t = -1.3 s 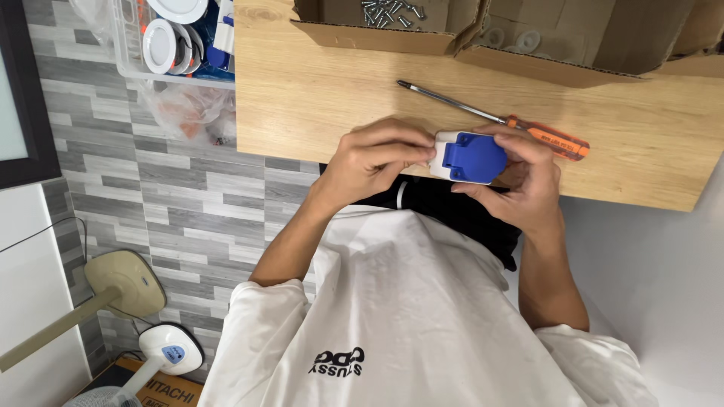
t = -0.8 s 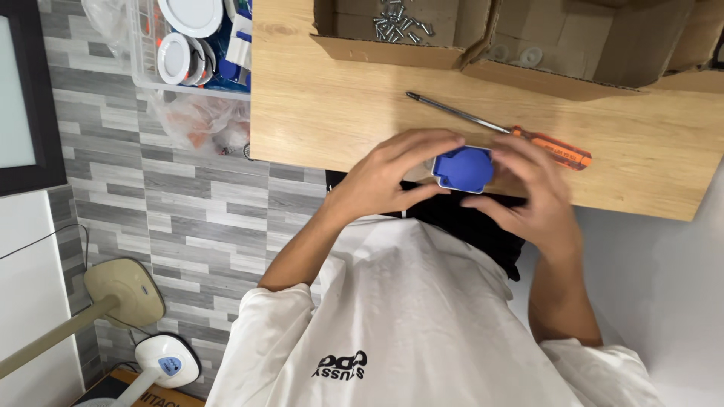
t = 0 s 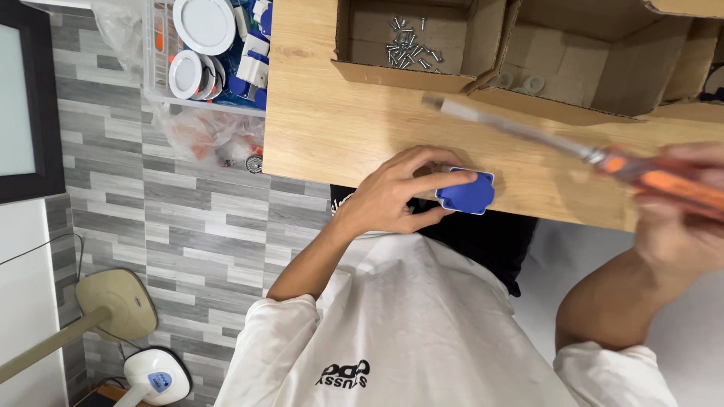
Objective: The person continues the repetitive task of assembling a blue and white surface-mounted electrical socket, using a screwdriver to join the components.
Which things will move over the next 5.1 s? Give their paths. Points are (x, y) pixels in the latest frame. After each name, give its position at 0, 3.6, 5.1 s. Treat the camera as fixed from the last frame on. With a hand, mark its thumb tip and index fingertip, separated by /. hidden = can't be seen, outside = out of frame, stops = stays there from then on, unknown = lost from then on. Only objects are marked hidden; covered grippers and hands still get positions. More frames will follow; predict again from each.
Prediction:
orange-handled screwdriver: (594, 157) hidden (564, 160)
small silver screw: hidden (465, 142) (486, 167)
left hand: (454, 210)/(474, 183) (469, 153)/(474, 145) (484, 221)/(493, 170)

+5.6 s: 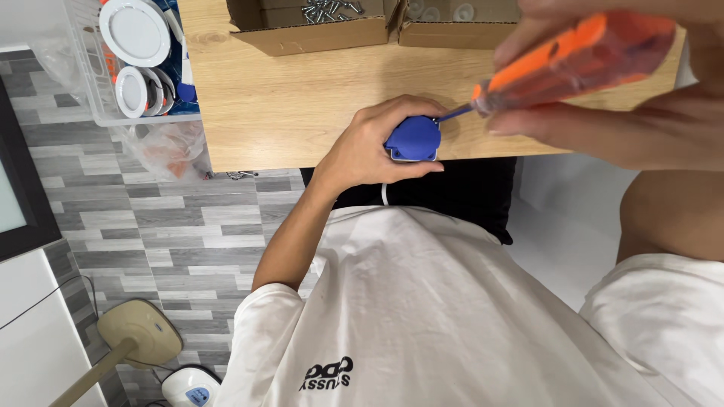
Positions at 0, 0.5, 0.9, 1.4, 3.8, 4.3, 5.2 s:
orange-handled screwdriver: (498, 95) (488, 104) (489, 97) (491, 112) (481, 111) (495, 134) (496, 117)
right hand: (490, 117)/(512, 24) (451, 148)/(511, 37) (489, 131)/(507, 20) (506, 41)/(516, 96) (490, 71)/(489, 95) (516, 166)/(487, 113) (507, 89)/(496, 105)

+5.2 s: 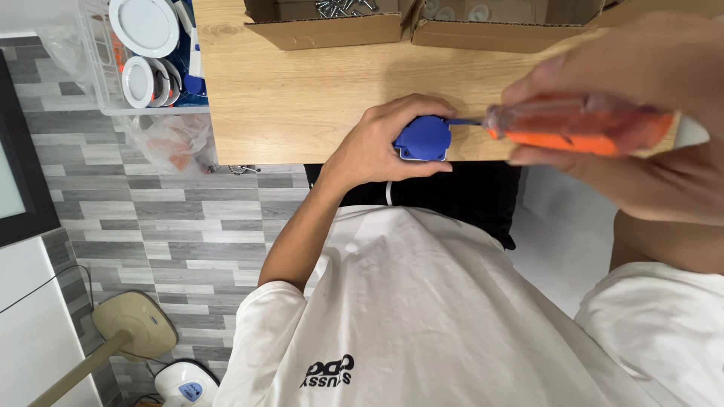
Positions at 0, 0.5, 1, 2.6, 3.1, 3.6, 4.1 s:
blue and white electrical socket: (423, 138) (420, 135) (423, 135) (426, 116) (421, 108) stops
orange-handled screwdriver: (506, 122) (500, 103) (513, 110) hidden outside outside outside
left hand: (454, 177)/(452, 120) (452, 174)/(448, 118) (455, 165)/(443, 114) (455, 121)/(439, 87) (456, 126)/(431, 78) (460, 131)/(435, 77) (465, 136)/(437, 79)
right hand: (518, 94)/(506, 110) (463, 96)/(545, 59) (503, 141)/(515, 119) unknown

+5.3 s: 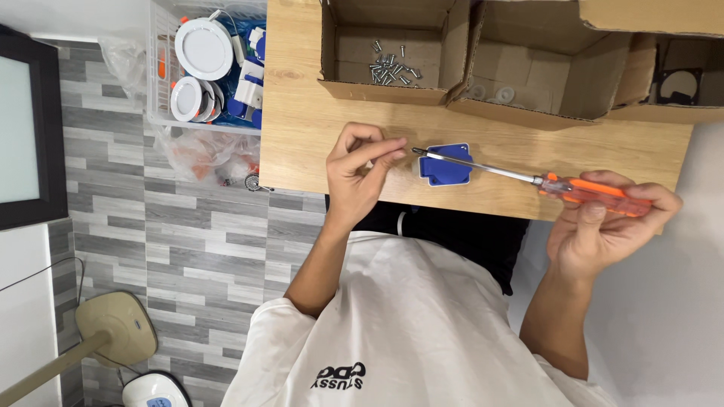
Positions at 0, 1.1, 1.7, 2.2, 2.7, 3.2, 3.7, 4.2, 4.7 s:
blue and white electrical socket: (446, 165) (446, 165) (449, 167) (450, 173) (450, 181) stops
orange-handled screwdriver: (537, 181) (516, 198) (618, 227) (592, 171) (560, 157) (553, 158) (544, 165) (550, 159) (548, 159)
small silver screw: (416, 150) (401, 167) (458, 219) (485, 171) (483, 167) (475, 167) stops
left hand: (407, 158)/(406, 147) (398, 171)/(400, 167) (438, 193)/(466, 177) (464, 197)/(479, 155) (478, 211)/(480, 165) (481, 217)/(483, 170) stops
right hand: (599, 209)/(634, 199) (561, 226)/(592, 221) outside/(710, 177) (658, 182)/(682, 146) (594, 178)/(675, 96) (500, 188)/(582, 109) (557, 200)/(564, 115) (543, 191)/(572, 109) (522, 185)/(581, 88)

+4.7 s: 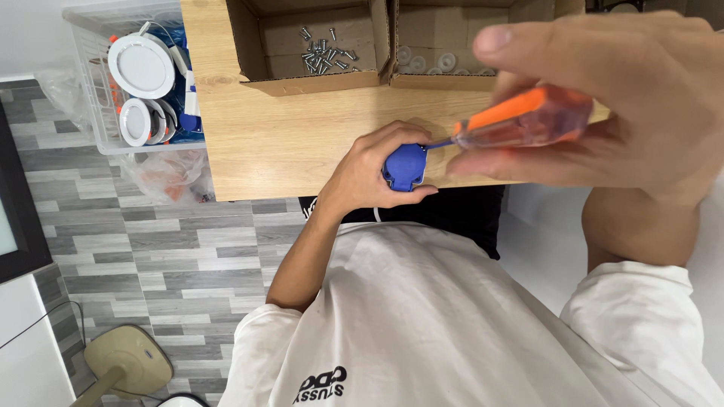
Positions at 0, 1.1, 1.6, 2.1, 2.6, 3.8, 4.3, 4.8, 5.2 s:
orange-handled screwdriver: (476, 132) (474, 137) (472, 140) (463, 140) (464, 142) (465, 138) (467, 143) (464, 145) (463, 148)
right hand: (458, 163)/(493, 52) (446, 166)/(508, 89) (511, 166)/(511, 100) (446, 184)/(503, 102) (477, 179)/(493, 103) (425, 152)/(477, 97) (512, 161)/(456, 122) (427, 183)/(454, 112) (504, 144)/(454, 130)

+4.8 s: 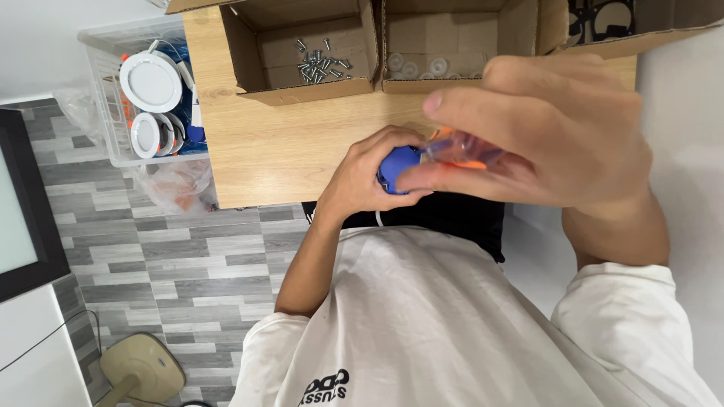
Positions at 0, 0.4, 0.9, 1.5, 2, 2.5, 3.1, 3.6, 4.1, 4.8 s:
blue and white electrical socket: (399, 170) (399, 168) (398, 168) (397, 170) (400, 175) (402, 176) (392, 156) stops
orange-handled screwdriver: (446, 146) (445, 149) (434, 146) (449, 187) (454, 157) (514, 99) (378, 47) (463, 116) (471, 215) (476, 227)
small silver screw: hidden hidden hidden hidden hidden hidden hidden (310, 66) (342, 205) (354, 226)
left hand: (426, 196)/(423, 150) (433, 197)/(419, 144) (429, 196)/(414, 150) (426, 188)/(413, 146) (433, 187)/(410, 152) (431, 186)/(408, 150) (430, 180)/(376, 139) (375, 188)/(350, 158) (356, 220)/(340, 194) (362, 235)/(364, 224)
right hand: (412, 184)/(434, 115) (486, 144)/(434, 132) (439, 166)/(407, 123) (470, 159)/(435, 168) (455, 176)/(461, 132) (594, 110)/(579, 89) (400, 69)/(423, 60) (503, 150)/(580, 150) (517, 241)/(562, 231) (516, 248)/(557, 236)

